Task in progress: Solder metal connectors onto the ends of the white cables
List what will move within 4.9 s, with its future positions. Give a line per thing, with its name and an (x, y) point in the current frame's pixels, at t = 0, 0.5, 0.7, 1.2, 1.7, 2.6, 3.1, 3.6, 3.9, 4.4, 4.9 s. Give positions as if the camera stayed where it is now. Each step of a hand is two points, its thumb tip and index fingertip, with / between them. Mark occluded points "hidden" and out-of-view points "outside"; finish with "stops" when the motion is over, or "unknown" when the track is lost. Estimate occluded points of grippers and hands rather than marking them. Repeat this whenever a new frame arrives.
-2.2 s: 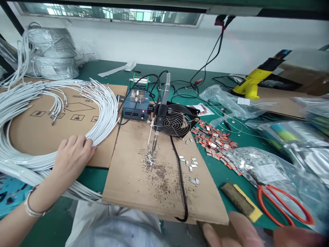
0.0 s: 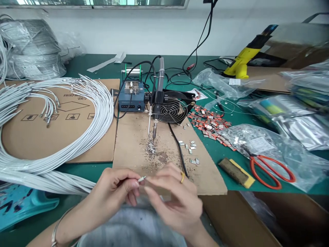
white cable: (140, 180) (143, 185) (143, 184) (145, 181) (142, 176) (153, 192) (161, 174) (149, 147) stops
metal connector with orange board: hidden hidden hidden hidden hidden hidden hidden (193, 127) (157, 142) stops
left hand: (140, 179)/(145, 192) (144, 182)/(140, 201) (144, 180)/(141, 195) (145, 183)/(147, 191) (148, 176)/(148, 178) (150, 192)/(152, 192) (157, 172)/(159, 181) (151, 145)/(151, 150) stops
right hand: (145, 185)/(144, 182) (142, 187)/(147, 195) (165, 173)/(166, 180) (147, 177)/(150, 185) (150, 173)/(153, 172) (212, 140)/(207, 136) (204, 130)/(203, 133) (192, 128)/(192, 130) (156, 142)/(155, 142) stops

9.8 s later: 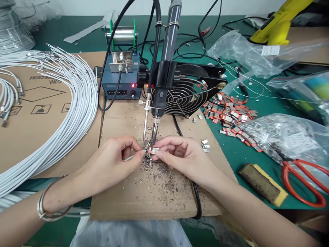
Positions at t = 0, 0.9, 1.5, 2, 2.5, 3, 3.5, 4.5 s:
white cable: (143, 152) (142, 152) (143, 152) (142, 152) (139, 152) (139, 154) (139, 154) (145, 161)
metal connector with orange board: (154, 150) (155, 149) (157, 150) (154, 150) (155, 151) (157, 151) (156, 151) (157, 158)
left hand: (143, 152)/(140, 160) (142, 153)/(140, 159) (143, 154)/(142, 160) (141, 153)/(141, 159) (142, 151)/(141, 157) (143, 154)/(143, 159) (143, 152)/(142, 159) (146, 163)/(143, 168)
right hand: (152, 155)/(152, 150) (154, 153)/(155, 147) (157, 154)/(157, 149) (154, 155)/(155, 150) (154, 154)/(154, 149) (157, 157)/(156, 152) (157, 155)/(156, 151) (157, 158)/(154, 158)

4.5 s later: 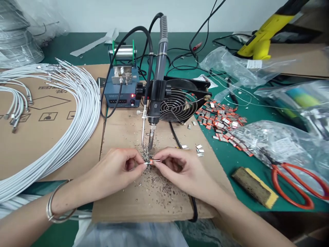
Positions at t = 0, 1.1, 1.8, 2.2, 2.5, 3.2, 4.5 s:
white cable: (144, 164) (143, 161) stops
metal connector with orange board: (154, 161) (155, 159) (153, 156) (153, 156) (152, 154) (154, 156) (154, 156)
left hand: (145, 166)/(142, 171) (144, 161)/(142, 168) (143, 157)/(142, 162) stops
right hand: (154, 161)/(152, 162) (153, 160)/(153, 159) (153, 158)/(153, 155) (152, 160)/(151, 155) (149, 158)/(149, 154) (154, 158)/(152, 155) (153, 158)/(153, 155)

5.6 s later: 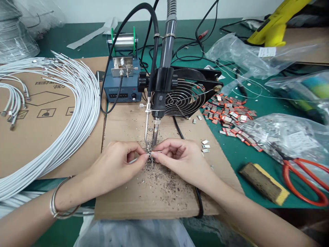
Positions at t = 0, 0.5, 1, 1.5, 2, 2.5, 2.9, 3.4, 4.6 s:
white cable: (145, 156) (145, 154) (146, 155) (145, 155) (155, 198) (150, 193) (138, 152) (141, 153) (157, 208)
metal connector with orange board: (156, 152) (157, 152) (158, 152) (156, 152) (170, 196) (164, 191) (154, 151) (157, 152) (176, 215)
left hand: (145, 156)/(144, 163) (145, 155)/(145, 160) (146, 156)/(146, 162) (145, 155)/(145, 161) (159, 205)/(158, 208) (152, 197)/(153, 202) (145, 153)/(147, 159) (146, 154)/(150, 159) (156, 213)/(160, 224)
right hand: (150, 156)/(151, 154) (155, 153)/(154, 149) (157, 153)/(156, 150) (155, 157)/(154, 153) (172, 200)/(170, 194) (162, 192)/(163, 186) (152, 153)/(153, 150) (156, 152)/(155, 151) (177, 222)/(172, 209)

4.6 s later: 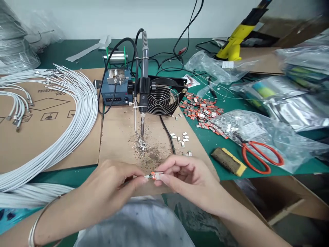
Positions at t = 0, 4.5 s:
left hand: (144, 178)/(148, 189) (134, 137)/(149, 152)

